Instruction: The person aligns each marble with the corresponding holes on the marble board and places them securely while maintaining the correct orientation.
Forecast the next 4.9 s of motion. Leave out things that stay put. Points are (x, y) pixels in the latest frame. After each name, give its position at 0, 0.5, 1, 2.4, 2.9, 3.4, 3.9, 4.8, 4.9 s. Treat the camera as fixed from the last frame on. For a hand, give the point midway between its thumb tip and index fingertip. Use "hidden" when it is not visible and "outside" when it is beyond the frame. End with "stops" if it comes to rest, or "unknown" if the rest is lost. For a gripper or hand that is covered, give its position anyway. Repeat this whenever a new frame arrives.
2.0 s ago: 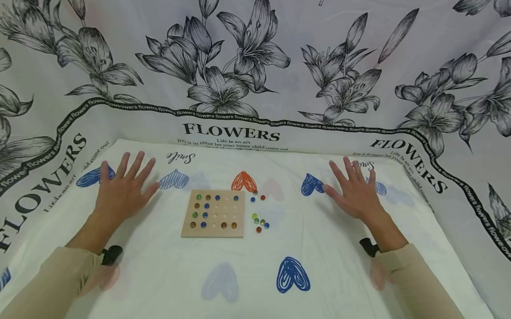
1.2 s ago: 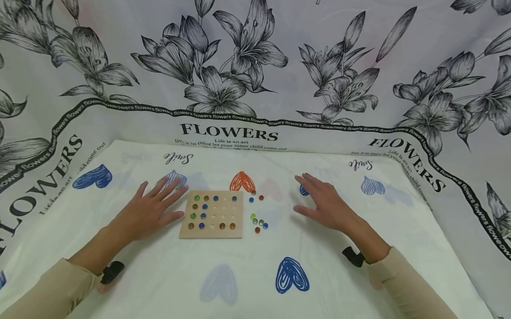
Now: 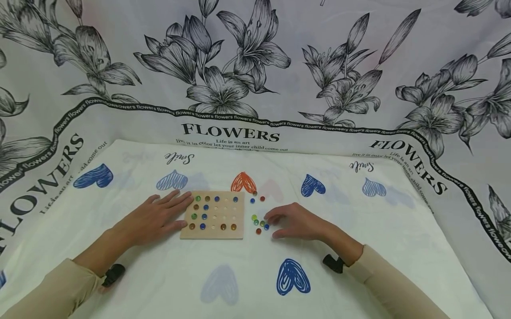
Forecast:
blue glass marble: (267, 227) (267, 227) (267, 226) (243, 221) (225, 223) (215, 224) stops
right hand: (260, 231) (258, 232) (256, 231) (232, 225) (214, 228) (204, 228) (203, 228) (237, 214) (242, 212)

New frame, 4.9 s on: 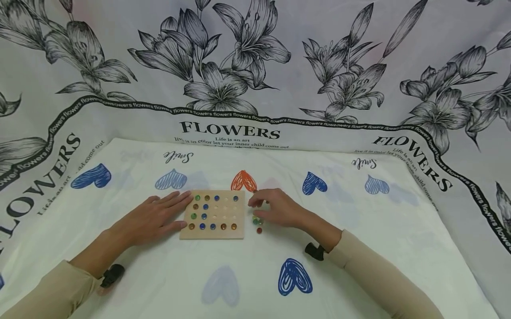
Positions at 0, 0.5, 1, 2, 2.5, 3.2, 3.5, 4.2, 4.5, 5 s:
clear marble with yellow swirl: (261, 222) (261, 222) (261, 221) (246, 213) (227, 212) (215, 214) stops
right hand: (242, 212) (251, 221) (250, 224) (237, 215) (217, 214) (204, 217) (202, 218) (210, 214) (225, 218) (245, 234)

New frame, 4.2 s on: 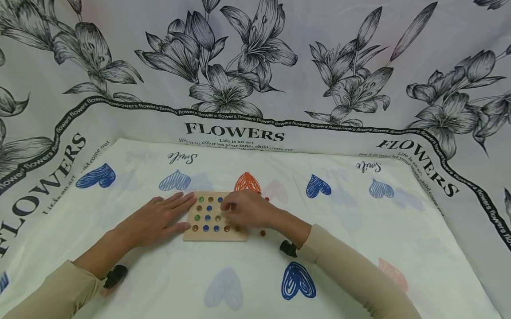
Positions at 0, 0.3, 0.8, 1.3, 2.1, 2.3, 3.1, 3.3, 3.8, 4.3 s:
red glass marble: (263, 233) (263, 233) (263, 233) (264, 233) (262, 231) (258, 228) (237, 216) (234, 214) (228, 216) (227, 217)
right hand: (214, 216) (229, 220) (249, 236) (252, 237) (250, 235) (246, 232) (226, 220) (223, 218) (217, 221) (215, 221)

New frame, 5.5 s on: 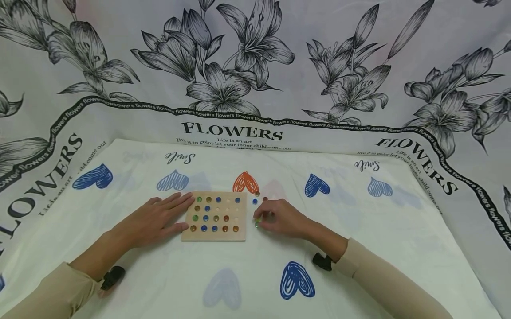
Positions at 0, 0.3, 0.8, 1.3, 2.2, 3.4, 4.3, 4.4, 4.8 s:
green glass marble: (257, 223) (256, 223) (257, 222) (257, 222) (256, 223) (248, 217) (236, 217) stops
right hand: (247, 223) (248, 226) (247, 226) (247, 226) (246, 225) (239, 219) (226, 218) stops

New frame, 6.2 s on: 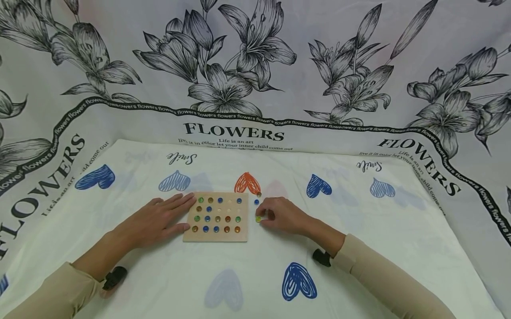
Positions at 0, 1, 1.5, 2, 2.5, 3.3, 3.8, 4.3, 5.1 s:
yellow-green glass marble: (259, 218) (257, 217) (255, 211) (241, 208) (227, 207) (220, 207) (219, 209) stops
right hand: (249, 220) (247, 219) (245, 213) (231, 210) (217, 210) (210, 209) (208, 209) (227, 200) (257, 203)

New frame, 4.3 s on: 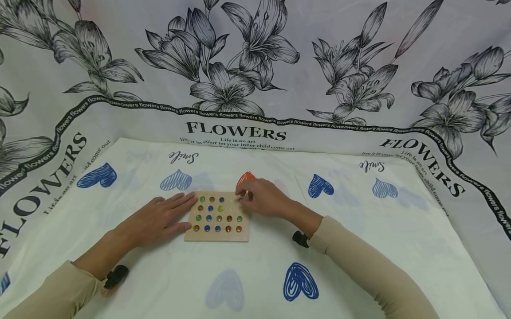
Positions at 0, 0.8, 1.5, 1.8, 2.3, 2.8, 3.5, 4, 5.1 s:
dark red glass marble: (269, 200) (269, 201) (269, 201) (269, 200) (265, 198) (250, 197) (235, 198) (231, 200) (232, 202)
right hand: (229, 200) (258, 202) (258, 204) (258, 204) (254, 201) (240, 200) (225, 201) (221, 203) (245, 203)

